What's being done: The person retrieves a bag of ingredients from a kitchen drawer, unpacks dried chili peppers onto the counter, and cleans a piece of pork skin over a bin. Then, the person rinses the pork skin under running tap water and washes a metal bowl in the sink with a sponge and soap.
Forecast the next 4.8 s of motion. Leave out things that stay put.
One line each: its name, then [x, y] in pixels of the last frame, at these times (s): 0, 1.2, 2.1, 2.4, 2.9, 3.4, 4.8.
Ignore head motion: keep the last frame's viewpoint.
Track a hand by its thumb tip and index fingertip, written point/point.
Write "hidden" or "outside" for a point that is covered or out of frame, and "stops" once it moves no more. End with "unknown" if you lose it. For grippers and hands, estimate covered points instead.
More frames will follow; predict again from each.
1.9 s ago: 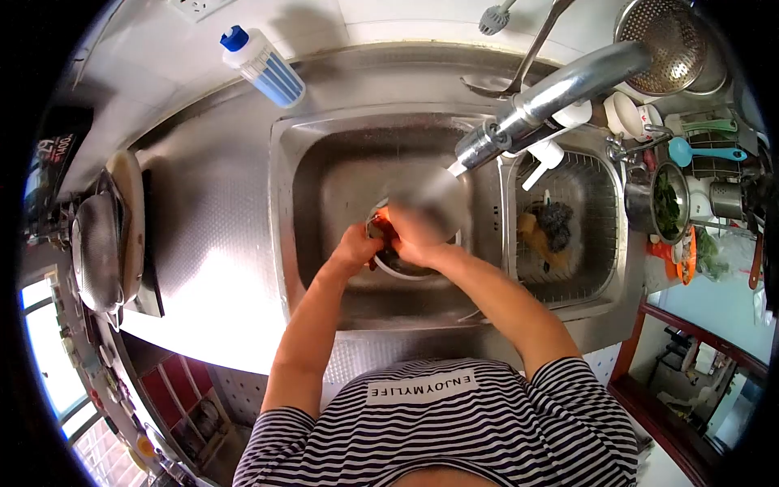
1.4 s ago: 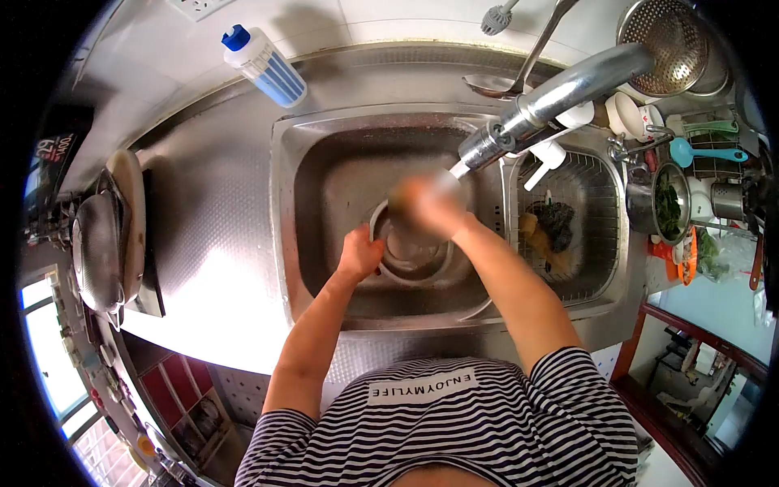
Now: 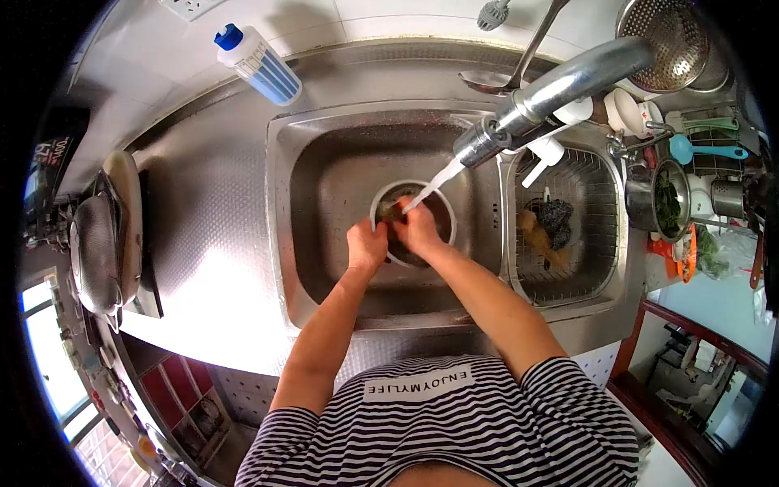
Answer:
small steel bowl: [413, 223] [400, 217] [377, 204] [399, 224] stops
green and yellow sponge: [393, 212] hidden hidden [382, 174] [383, 180] [394, 173] [418, 181]
left hand: [385, 221]/[378, 233] [351, 208]/[361, 217] [356, 219]/[357, 205] [387, 244]/[392, 236] [389, 249]/[396, 241] [388, 249]/[391, 242] [376, 242]/[377, 235]
right hand: [396, 223]/[396, 205] [429, 186]/[420, 210] [419, 207]/[419, 197] [384, 176]/[388, 175] [386, 188]/[382, 188] [397, 179]/[392, 177] [409, 178]/[406, 182]

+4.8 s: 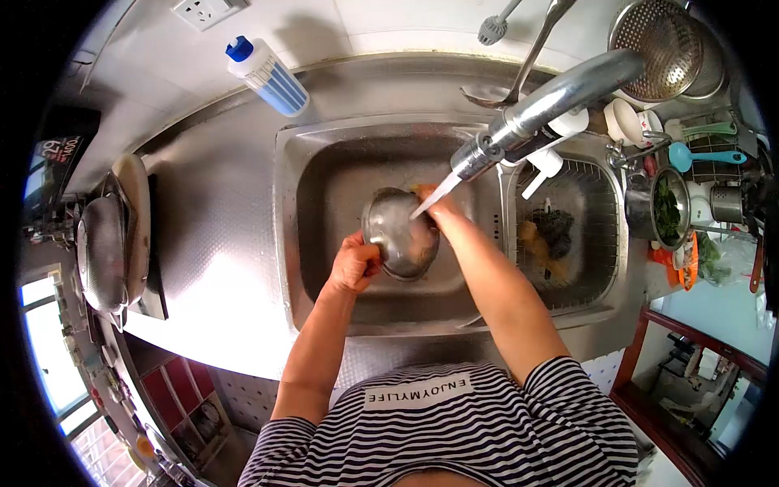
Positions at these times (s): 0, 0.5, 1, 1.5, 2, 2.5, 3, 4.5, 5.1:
small steel bowl: [400, 233] [415, 209] [394, 228] [412, 225] [396, 219] [396, 226] [405, 213] [399, 242] [372, 216]
green and yellow sponge: [421, 192] [412, 200] [402, 209] [391, 219] [393, 247] [414, 245] hidden [399, 191] [428, 215]
left hand: [379, 251]/[380, 245] [379, 247]/[373, 246] [375, 237]/[372, 226] [381, 219]/[389, 219] [362, 207]/[377, 220] [374, 217]/[387, 232] [377, 217]/[375, 213] [371, 215]/[389, 225] [387, 248]/[389, 232]
right hand: [413, 189]/[410, 193] [421, 196]/[418, 196] [414, 238]/[405, 225] [396, 224]/[395, 217] [403, 252]/[399, 239] [424, 249]/[418, 240] [396, 252]/[390, 243] [399, 190]/[401, 191] [415, 207]/[426, 202]

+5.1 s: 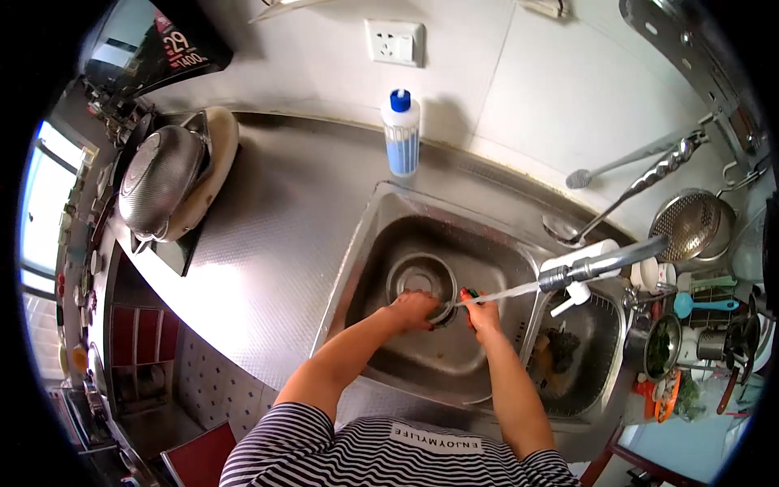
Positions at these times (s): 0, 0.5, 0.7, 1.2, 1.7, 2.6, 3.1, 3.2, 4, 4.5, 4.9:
small steel bowl: [421, 287] [434, 301] [434, 301] [434, 301] [434, 301] [434, 301] [434, 301] [434, 301] [434, 301] [427, 289] [430, 320]
green and yellow sponge: [470, 304] [469, 306] [455, 322] [450, 327] [443, 347] [450, 343] [454, 344] [453, 344] [478, 341] [464, 349] [409, 336]
dish soap bottle with blue cap: [402, 135] [402, 127] [402, 130] [374, 293] [353, 338] [355, 325] [407, 281] [402, 235] [427, 153] stops
left hand: [426, 319]/[433, 306] [420, 141]/[382, 121] [424, 127]/[390, 112] [399, 313]/[410, 283] [380, 356]/[400, 340] [383, 341]/[401, 323] [415, 308]/[416, 265] [424, 252]/[415, 210] [409, 301]/[393, 282] [412, 295]/[423, 263] [404, 309]/[404, 297]
right hand: [464, 294]/[472, 293] [466, 295]/[465, 311] [462, 305]/[454, 318] [480, 308]/[448, 305] [475, 325]/[441, 327] [482, 321]/[449, 322] [476, 321]/[444, 323] [474, 323]/[443, 324] [499, 324]/[477, 323] [477, 333]/[460, 333] [412, 340]/[413, 330]

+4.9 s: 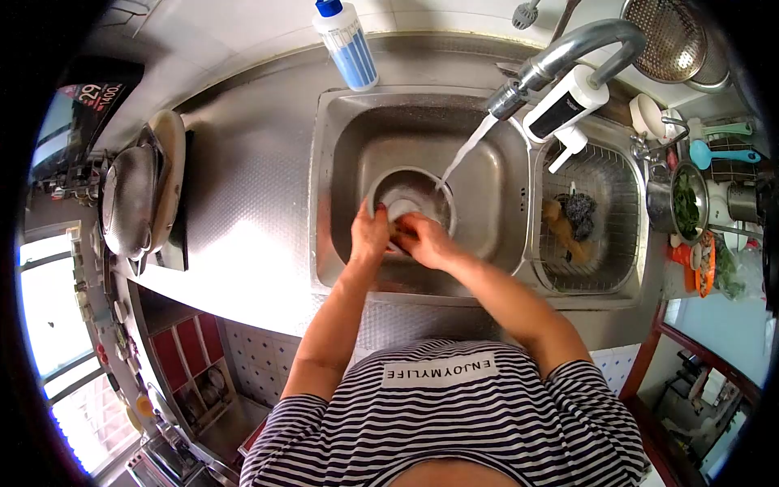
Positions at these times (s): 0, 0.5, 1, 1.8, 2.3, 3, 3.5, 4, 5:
small steel bowl: [411, 208] [433, 224] [398, 225] [396, 222] [367, 222] [366, 227] [377, 219] [390, 227] [404, 233]
green and yellow sponge: [399, 234] [417, 208] [414, 246] [422, 248] [403, 213] [415, 183] [374, 196] [413, 177] [383, 184]
left hand: [384, 206]/[383, 195] [404, 214]/[405, 209] [368, 207]/[374, 205] [351, 190]/[392, 199] [327, 211]/[346, 212] [322, 201]/[349, 201] [345, 193]/[368, 199] [347, 194]/[371, 199] [363, 194]/[386, 205]
right hand: [403, 237]/[401, 226] [424, 214]/[422, 205] [422, 253]/[419, 238] [413, 260]/[416, 253] [425, 216]/[424, 207] [414, 191]/[410, 182] [389, 205]/[380, 181] [419, 174]/[407, 173] [387, 184]/[384, 180]

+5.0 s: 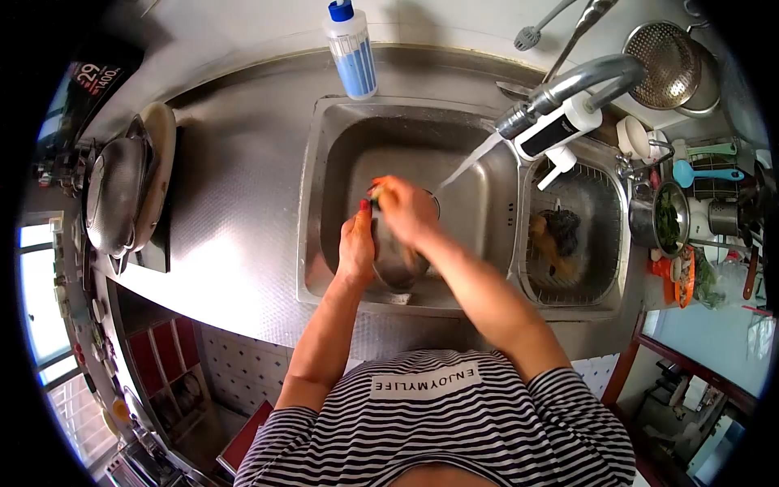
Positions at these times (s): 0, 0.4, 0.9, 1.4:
small steel bowl: [399, 243] [387, 220] [395, 233] [418, 216]
green and yellow sponge: [379, 194] [378, 218] [374, 211] [468, 234]
left hand: [359, 203]/[380, 215] [344, 198]/[367, 207] [357, 199]/[380, 208] [374, 193]/[393, 198]
right hand: [383, 194]/[379, 191] [375, 245]/[367, 213] [380, 219]/[374, 195] [465, 217]/[458, 223]

